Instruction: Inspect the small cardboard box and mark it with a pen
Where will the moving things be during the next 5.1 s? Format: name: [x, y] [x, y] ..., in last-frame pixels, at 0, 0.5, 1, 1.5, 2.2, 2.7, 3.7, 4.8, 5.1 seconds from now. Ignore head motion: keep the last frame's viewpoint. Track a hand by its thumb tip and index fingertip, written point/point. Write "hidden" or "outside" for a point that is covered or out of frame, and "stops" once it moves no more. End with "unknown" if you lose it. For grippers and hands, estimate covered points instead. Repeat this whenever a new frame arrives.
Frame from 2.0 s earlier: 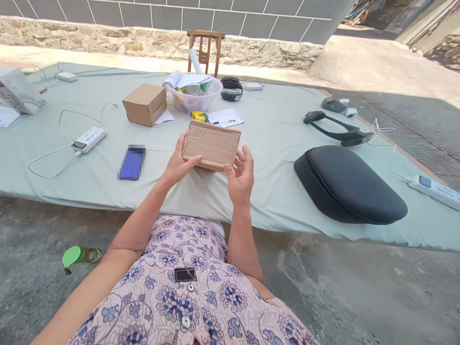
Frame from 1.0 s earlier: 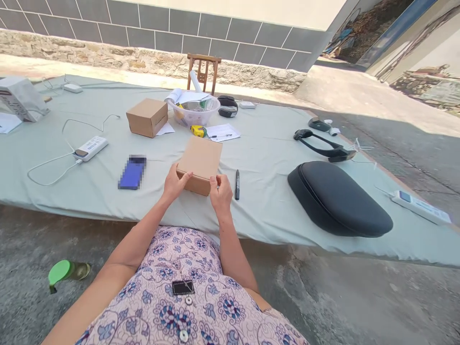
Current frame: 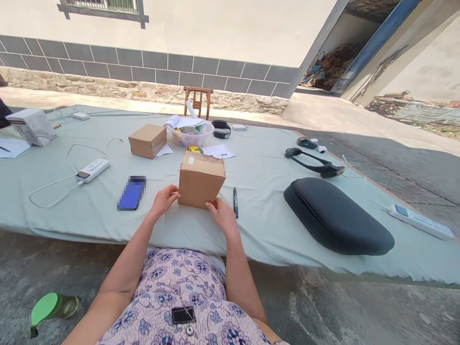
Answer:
small cardboard box with black markings: [201, 179] [201, 181] [202, 181] [200, 182] [204, 193] [203, 193] [192, 186] [196, 197] [194, 198]
left hand: [180, 194]/[180, 193] [189, 170]/[184, 166] [201, 186]/[181, 174] [188, 184]/[176, 171] [195, 187]/[189, 168] [196, 194]/[201, 184] [166, 186]/[168, 185] [168, 198]/[169, 177] [175, 185]/[167, 179]
right hand: [208, 202]/[210, 206] [216, 182]/[219, 174] [206, 187]/[221, 187] [219, 193]/[228, 178] [221, 195]/[224, 190] [227, 192]/[221, 192] [214, 198]/[215, 192] [224, 196]/[224, 186] [219, 202]/[222, 193]

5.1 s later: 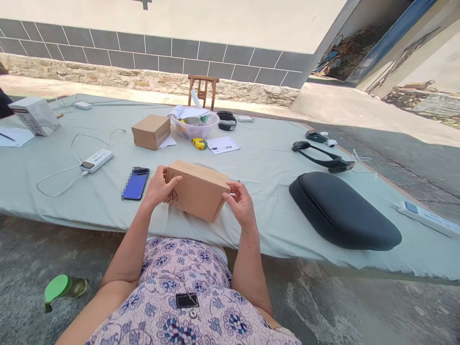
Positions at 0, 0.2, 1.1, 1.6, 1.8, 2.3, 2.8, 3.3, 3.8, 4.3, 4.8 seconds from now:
small cardboard box with black markings: [198, 190] [199, 191] [203, 185] [203, 185] [200, 186] [203, 184] [201, 181] [200, 183] [200, 186] [208, 181] [224, 200]
left hand: [179, 177]/[171, 170] [182, 178]/[174, 166] [182, 181]/[172, 164] [177, 189]/[172, 162] [175, 184]/[176, 170] [195, 189]/[179, 180] [190, 187]/[175, 169] [185, 193]/[172, 176] [179, 186]/[177, 170] [201, 189]/[194, 173] [214, 229]/[217, 188]
right hand: [223, 194]/[226, 185] [223, 192]/[227, 186] [226, 190]/[233, 178] [226, 191]/[234, 175] [225, 192]/[227, 181] [209, 191]/[225, 191] [220, 190]/[233, 178] [220, 189]/[233, 176] [224, 190]/[230, 189] [201, 202]/[202, 203] [225, 196]/[250, 171]

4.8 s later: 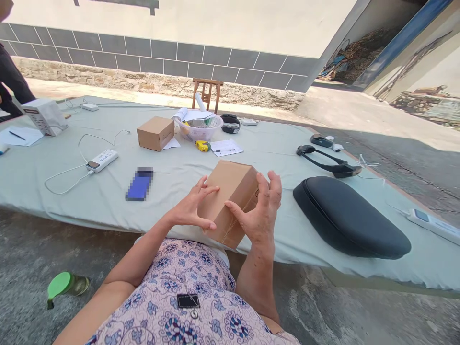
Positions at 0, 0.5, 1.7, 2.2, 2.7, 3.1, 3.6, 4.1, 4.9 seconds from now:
small cardboard box with black markings: [227, 201] [231, 206] [204, 187] [206, 183] [207, 189] [204, 187] [212, 184] [203, 184] [208, 179]
left hand: [217, 231]/[220, 189] [209, 231]/[219, 192] [178, 175]/[185, 180] [209, 201]/[196, 180] [193, 198]/[193, 179] [191, 191]/[188, 175] [182, 186]/[189, 177] [185, 208]/[188, 191] [200, 176]/[186, 152]
right hand: [228, 197]/[254, 173] [272, 191]/[263, 189] [203, 203]/[219, 180] [207, 198]/[214, 181] [234, 190]/[242, 183] [228, 191]/[227, 187] [239, 189]/[245, 176] [223, 189]/[223, 174] [228, 187]/[228, 174]

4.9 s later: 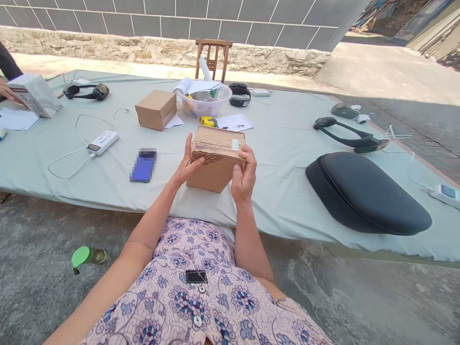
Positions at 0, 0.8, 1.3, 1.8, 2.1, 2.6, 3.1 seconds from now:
small cardboard box with black markings: [215, 158] [221, 157] [223, 154] stops
black marker pen: hidden hidden [248, 173] [266, 179] [220, 174] [254, 180] [278, 176]
left hand: [206, 156]/[190, 129] [210, 180]/[194, 148] [209, 182]/[194, 150] [205, 180]/[196, 152] stops
right hand: [237, 166]/[237, 152] [245, 163]/[251, 148] [250, 184]/[245, 178] [266, 175]/[267, 175] [219, 177]/[219, 166] [251, 174]/[248, 169] [273, 175]/[275, 167]

